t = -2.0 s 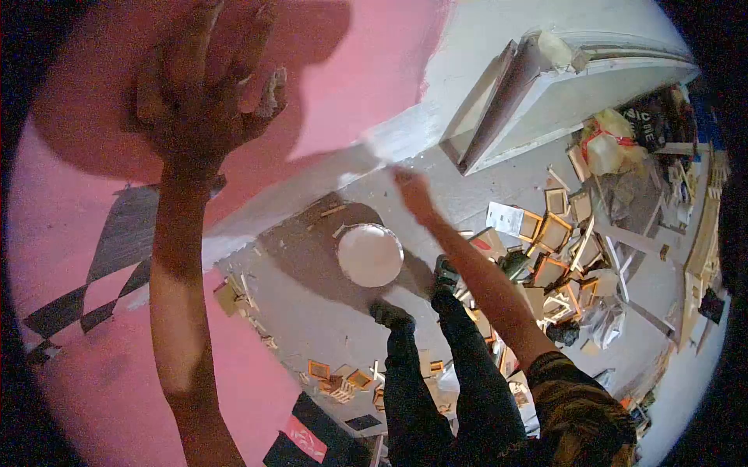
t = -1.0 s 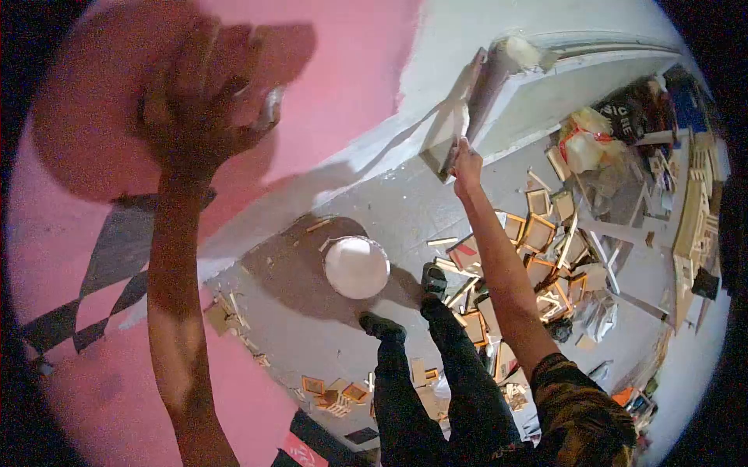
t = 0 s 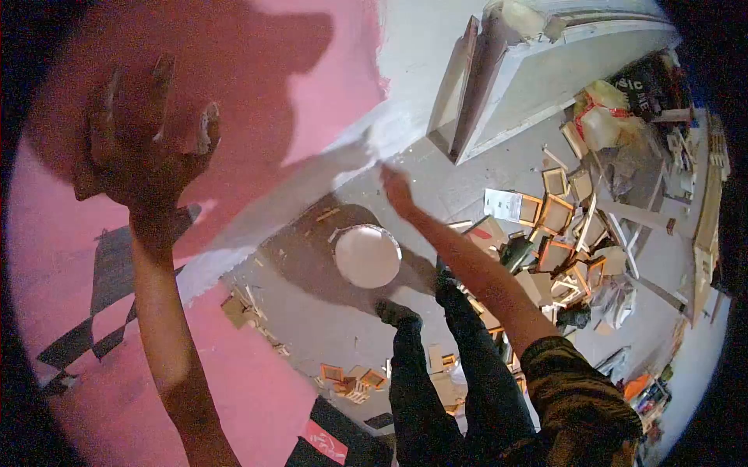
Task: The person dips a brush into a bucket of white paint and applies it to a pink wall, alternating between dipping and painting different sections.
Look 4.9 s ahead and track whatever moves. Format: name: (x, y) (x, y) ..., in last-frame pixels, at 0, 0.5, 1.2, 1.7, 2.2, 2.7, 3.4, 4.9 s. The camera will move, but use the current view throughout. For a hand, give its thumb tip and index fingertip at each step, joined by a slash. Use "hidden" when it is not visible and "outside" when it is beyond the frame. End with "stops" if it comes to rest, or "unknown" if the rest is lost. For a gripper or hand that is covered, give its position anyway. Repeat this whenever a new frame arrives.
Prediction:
paintbrush: (379, 156) (453, 126) (377, 162) (385, 136) (421, 128) (529, 350) (531, 400) (391, 298)
left hand: (203, 121)/(191, 76) (199, 109)/(183, 63) (201, 106)/(179, 64) (195, 114)/(174, 72) (193, 134)/(165, 104) (357, 382)/(346, 377) (325, 408)/(318, 405) (333, 330)/(334, 327)
right hand: (379, 173)/(380, 172) (454, 135)/(452, 137) (398, 173)/(399, 167) (386, 159)/(387, 148) (426, 154)/(429, 146) (522, 367)/(525, 363) (516, 412)/(526, 403) (400, 310)/(401, 307)

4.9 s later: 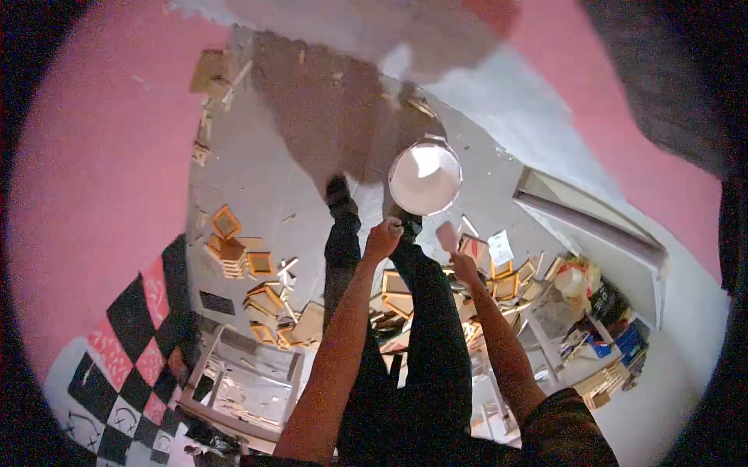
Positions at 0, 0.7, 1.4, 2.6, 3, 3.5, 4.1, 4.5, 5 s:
paintbrush: (451, 245) (427, 182) (433, 182) (501, 242) (478, 369) (466, 396) (536, 418) (637, 406) hidden
left hand: (402, 227)/(398, 223) (408, 203)/(403, 200) (398, 207)/(394, 203) (391, 283)/(388, 256) (434, 440)/(444, 421) outside outside/(552, 450) (647, 409)/(652, 392) unknown
right hand: (451, 262)/(450, 259) (422, 186)/(431, 190) (429, 186)/(435, 190) (494, 248)/(483, 252) (468, 374)/(459, 373) (460, 396)/(452, 392) (527, 429)/(523, 418) (620, 421)/(621, 409) unknown

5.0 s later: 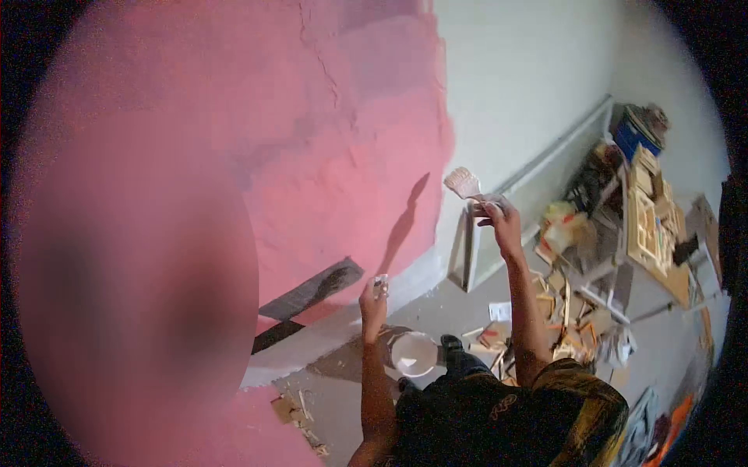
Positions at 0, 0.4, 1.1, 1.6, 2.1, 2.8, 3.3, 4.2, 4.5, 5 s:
paintbrush: (472, 191) (483, 137) (464, 49) (452, 46) (425, 55) (434, 55) (490, 58) (481, 51) (396, 66) (485, 67)
left hand: (384, 281)/(382, 276) (371, 192)/(366, 180) (353, 50)/(351, 24) (340, 48)/(347, 23) (339, 38)/(349, 8) (337, 39)/(352, 7) (335, 42)/(351, 7) (326, 41)/(330, 7) (322, 38)/(323, 4) (331, 36)/(330, 12)
right hand: (489, 203)/(484, 199) (498, 141)/(493, 138) (483, 62)/(480, 53) (464, 77)/(467, 54) (439, 71)/(437, 58) (436, 82)/(438, 63) (503, 62)/(498, 59) (487, 62)/(490, 53) (410, 88)/(408, 74) (499, 72)/(495, 72)

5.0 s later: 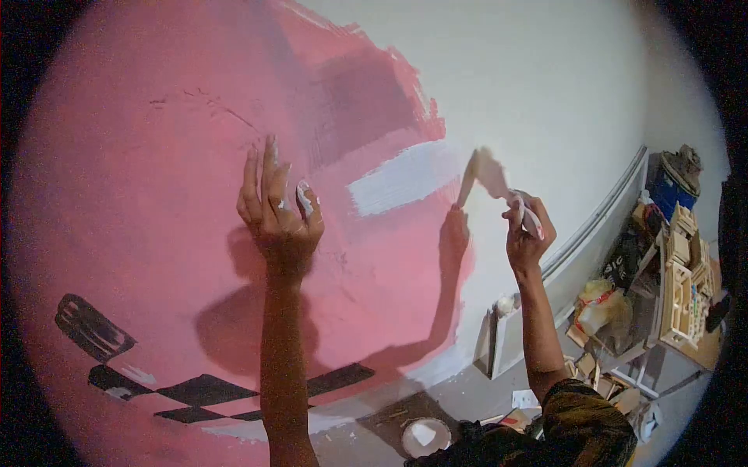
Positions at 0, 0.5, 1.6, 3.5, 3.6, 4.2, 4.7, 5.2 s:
paintbrush: (503, 191) (399, 232) (491, 169) (577, 446) (579, 436) (516, 466) (426, 440) (431, 438)
left hand: (298, 185)/(286, 160) (288, 194)/(295, 159) (284, 195)/(292, 157) (421, 464)/(418, 454) outside outside outside outside
right hand: (519, 200)/(515, 198) (420, 253)/(417, 243) (502, 176)/(504, 171) (566, 461)/(569, 455) (565, 457)/(569, 451) outside (433, 441)/(435, 438) (436, 440)/(439, 436)

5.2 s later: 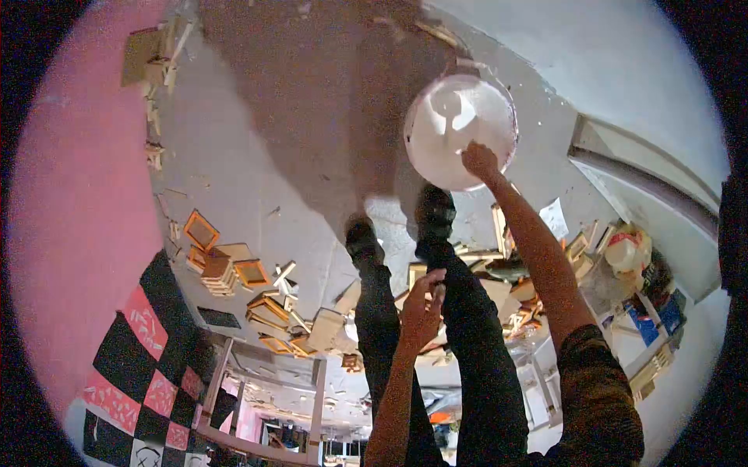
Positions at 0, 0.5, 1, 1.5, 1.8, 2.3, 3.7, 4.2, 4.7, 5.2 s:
paintbrush: (458, 139) (460, 147) (482, 156) (669, 372) hidden hidden hidden hidden (467, 171) (457, 147)
left hand: (442, 288)/(440, 275) (438, 294)/(441, 284) (422, 313)/(425, 301) outside unknown
right hand: (464, 153)/(472, 152) (461, 157)/(468, 161) (486, 175)/(478, 178) (645, 392)/(642, 390) unknown

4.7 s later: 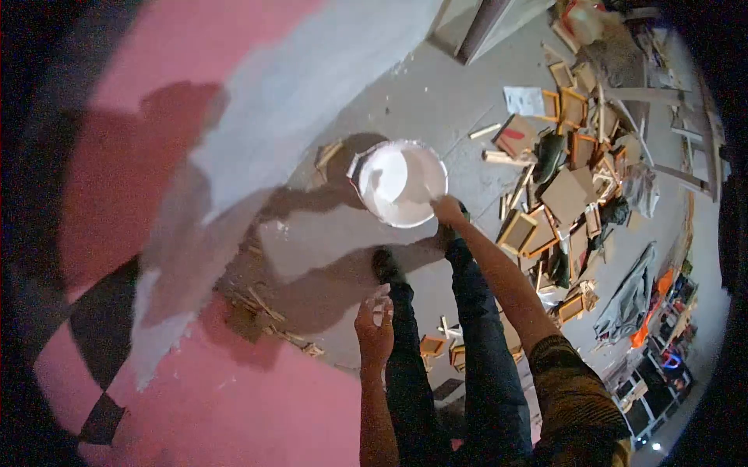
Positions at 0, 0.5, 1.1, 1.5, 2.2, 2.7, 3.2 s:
paintbrush: (425, 197) (413, 186) (423, 177) (524, 273) (608, 381) (636, 371) hidden
left hand: (389, 301)/(386, 289) (398, 281)/(395, 272) (447, 245)/(443, 238) (592, 296)/(593, 275) (640, 449)/(648, 441) (648, 425)/(649, 416) (609, 437)/(609, 430)
right hand: (432, 207)/(433, 206) (424, 185)/(427, 186) (428, 186)/(431, 177) (554, 266)/(555, 274) (611, 382)/(608, 380) (641, 365)/(637, 363) (630, 353)/(627, 351)

